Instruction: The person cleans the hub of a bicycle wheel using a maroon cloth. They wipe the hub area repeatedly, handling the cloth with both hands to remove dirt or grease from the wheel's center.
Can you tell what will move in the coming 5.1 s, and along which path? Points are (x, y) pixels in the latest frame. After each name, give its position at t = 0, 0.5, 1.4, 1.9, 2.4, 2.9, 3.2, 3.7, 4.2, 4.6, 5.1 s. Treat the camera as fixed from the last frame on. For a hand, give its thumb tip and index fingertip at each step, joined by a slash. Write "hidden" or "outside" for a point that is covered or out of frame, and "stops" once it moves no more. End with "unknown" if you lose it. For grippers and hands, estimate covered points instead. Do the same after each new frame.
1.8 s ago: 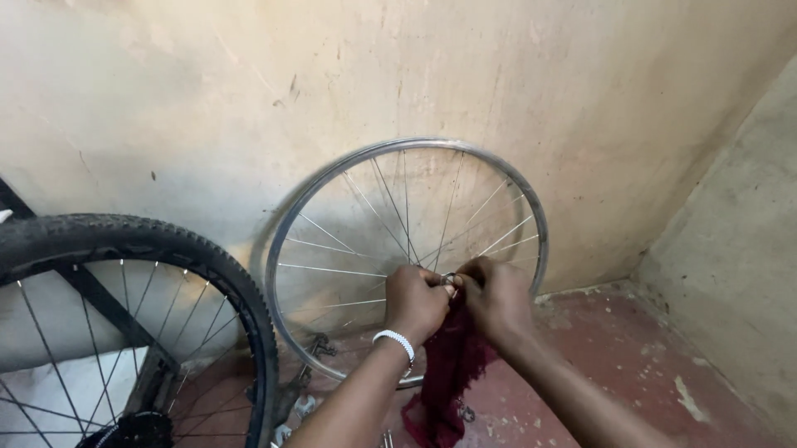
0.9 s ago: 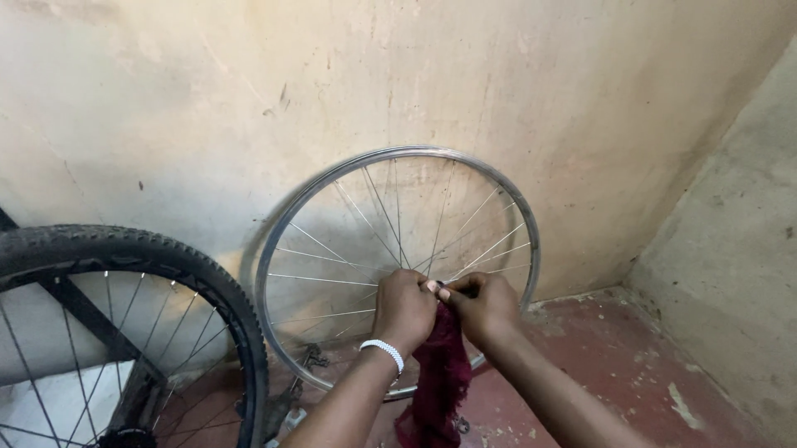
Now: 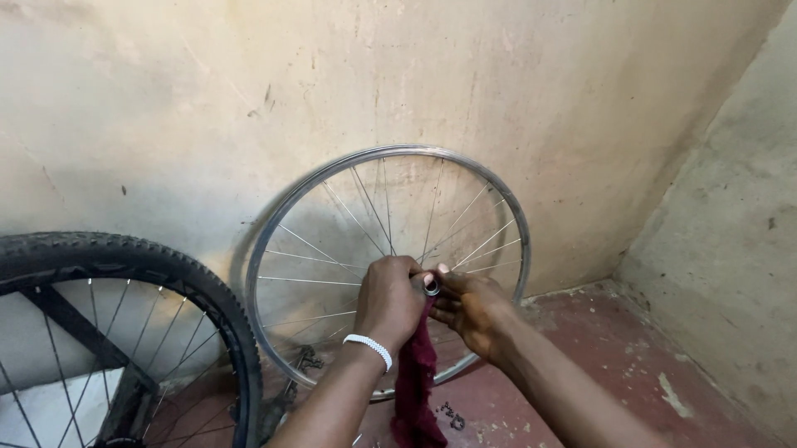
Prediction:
maroon knitted cloth: (416, 373) (435, 356) (423, 349) (429, 374) (442, 361) (429, 365) (431, 344) (407, 289) (404, 313) (442, 307) (429, 330)
left hand: (424, 282)/(424, 285) (434, 286)/(435, 295) (416, 273)/(420, 283) (436, 275)/(431, 276) (431, 272)/(431, 277) (441, 269)/(436, 276) (417, 251)/(416, 252) (356, 210)/(367, 205) (376, 236)/(343, 246) (423, 255)/(417, 265) (424, 270)/(420, 276)
right hand: (437, 270)/(432, 275) (440, 271)/(441, 271) (455, 244)/(446, 269) (428, 274)/(427, 294) (434, 259)/(430, 284) (435, 256)/(432, 274) (446, 256)/(449, 277) (408, 361)/(414, 368) (426, 240)/(434, 256) (441, 248)/(444, 258) (460, 268)/(456, 264)

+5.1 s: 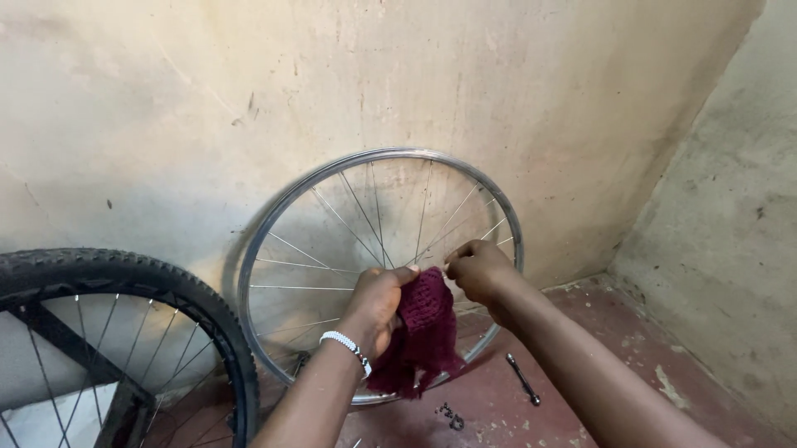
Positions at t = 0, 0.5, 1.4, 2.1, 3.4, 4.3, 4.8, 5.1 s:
maroon knitted cloth: (423, 331) (432, 338) (422, 349) (406, 350) (412, 356) (418, 330) (419, 366) (401, 338)
small silver ring nut: hidden (428, 287) hidden (408, 293) (409, 278) hidden hidden hidden
left hand: (416, 270)/(414, 276) (425, 276)/(422, 267) (413, 273)/(412, 278) (401, 268)/(400, 274) (401, 273)/(404, 275) (405, 264)/(404, 268) (411, 271)/(403, 283) (390, 285)/(381, 294)
right hand: (453, 268)/(450, 264) (425, 283)/(422, 263) (411, 297)/(413, 280) (394, 319)/(398, 278) (405, 288)/(411, 284) (402, 291)/(401, 276) (414, 266)/(414, 275) (459, 296)/(466, 296)

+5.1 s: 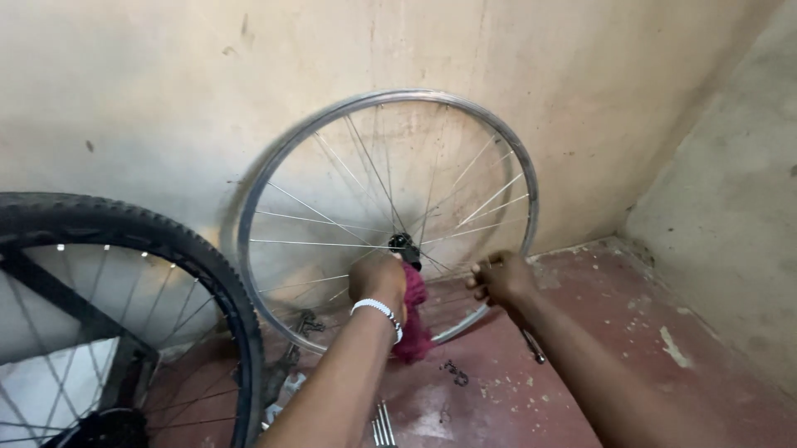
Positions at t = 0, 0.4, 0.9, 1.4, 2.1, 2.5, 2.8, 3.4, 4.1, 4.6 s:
maroon knitted cloth: (412, 314) (397, 330) (397, 340) (410, 336) (418, 350) (423, 348) (423, 352) (434, 361) (426, 396) (441, 365)
thin dark metal ring: (460, 378) (460, 378) (460, 378) (460, 378) (460, 378) (455, 384) hidden hidden hidden (440, 320)
left hand: (401, 256)/(391, 266) (390, 273)/(388, 284) (392, 295)/(386, 304) (415, 298)/(409, 309) (423, 309)/(414, 321) (426, 310)/(416, 320) (426, 315)/(418, 324) (419, 323)/(424, 320) (422, 329)/(419, 323) (428, 320)/(423, 312)
right hand: (474, 268)/(481, 269) (485, 369)/(484, 371) (497, 358)/(502, 348) (455, 373)/(461, 364) (456, 385)/(460, 375) (455, 387)/(462, 381) (457, 387)/(458, 384) (465, 342)/(465, 352) (449, 344)/(440, 332) (468, 317)/(458, 322)

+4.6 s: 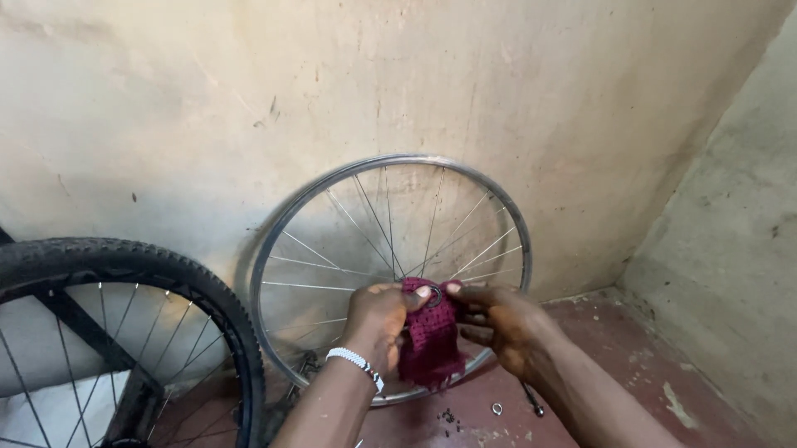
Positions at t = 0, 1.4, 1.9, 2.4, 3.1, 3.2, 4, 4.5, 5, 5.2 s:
maroon knitted cloth: (431, 336) (427, 340) (431, 345) (423, 328) (433, 332) (433, 326) (441, 340) (425, 325) (422, 353) (435, 351)
left hand: (420, 295)/(416, 289) (426, 286)/(425, 268) (447, 283)/(436, 270) (421, 272)/(426, 265) (418, 255)/(423, 265) (414, 252)/(428, 263) (419, 265)/(447, 272) (407, 275)/(415, 262) (398, 252)/(429, 270) (406, 253)/(435, 266)
right hand: (456, 292)/(447, 298) (439, 278)/(425, 300) (463, 259)/(444, 272) (450, 263)/(435, 288) (429, 270)/(459, 264) (424, 275)/(452, 271) (439, 266)/(438, 265) (429, 263)/(430, 282) (422, 281)/(428, 256) (435, 268)/(445, 261)

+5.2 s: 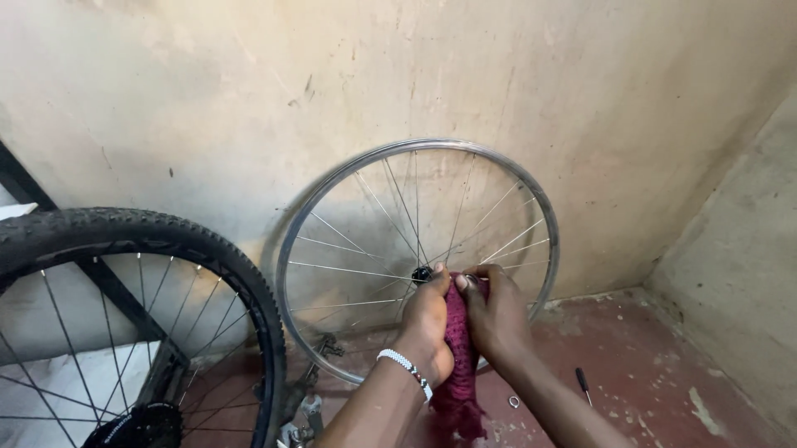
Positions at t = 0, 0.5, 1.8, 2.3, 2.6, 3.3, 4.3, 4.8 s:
maroon knitted cloth: (460, 358) (463, 337) (470, 357) (474, 352) (463, 335) (475, 355) (466, 348) (453, 331)
thin dark metal ring: hidden hidden hidden hidden (473, 274) (507, 272) (468, 279) (452, 281)
left hand: (440, 269)/(465, 282) (447, 266)/(472, 278) (456, 269)/(482, 282) (466, 281)/(486, 288) (441, 261)/(471, 274) (457, 275)/(483, 283) (445, 265)/(477, 273) (454, 278)/(445, 278)
right hand: (465, 284)/(473, 279) (503, 258)/(487, 259) (473, 273)/(479, 296) (499, 267)/(480, 288) (462, 279)/(456, 287) (498, 266)/(483, 285) (459, 289)/(462, 289) (449, 305)/(455, 286)

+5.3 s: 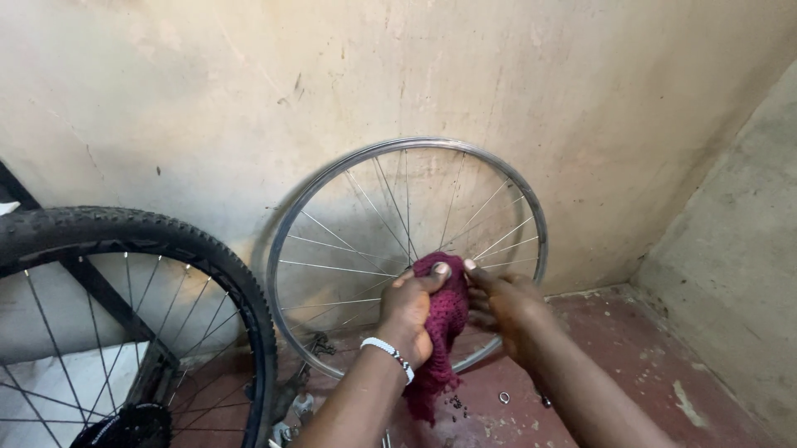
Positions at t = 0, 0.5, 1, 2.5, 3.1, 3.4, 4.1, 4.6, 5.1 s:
maroon knitted cloth: (441, 329) (454, 332) (456, 334) (462, 338) (485, 356) (472, 343) (443, 371) (441, 343) (455, 341)
thin dark metal ring: (441, 269) (458, 275) (460, 274) hidden hidden (480, 267) (475, 264) (452, 267) (450, 268)
left hand: (441, 273)/(438, 271) (429, 247)/(453, 269) (432, 257)/(463, 272) (445, 264)/(476, 273) (484, 283)/(502, 284) (465, 274)/(478, 272) (446, 279)/(429, 288) (452, 275)/(442, 273) (449, 277)/(442, 275)
right hand: (468, 268)/(478, 280) (455, 283)/(456, 265) (470, 277)/(486, 258) (468, 271)/(467, 257) (508, 266)/(501, 270) (497, 263)/(486, 262) (483, 265)/(488, 265) (476, 270)/(477, 291) (470, 260)/(481, 263)

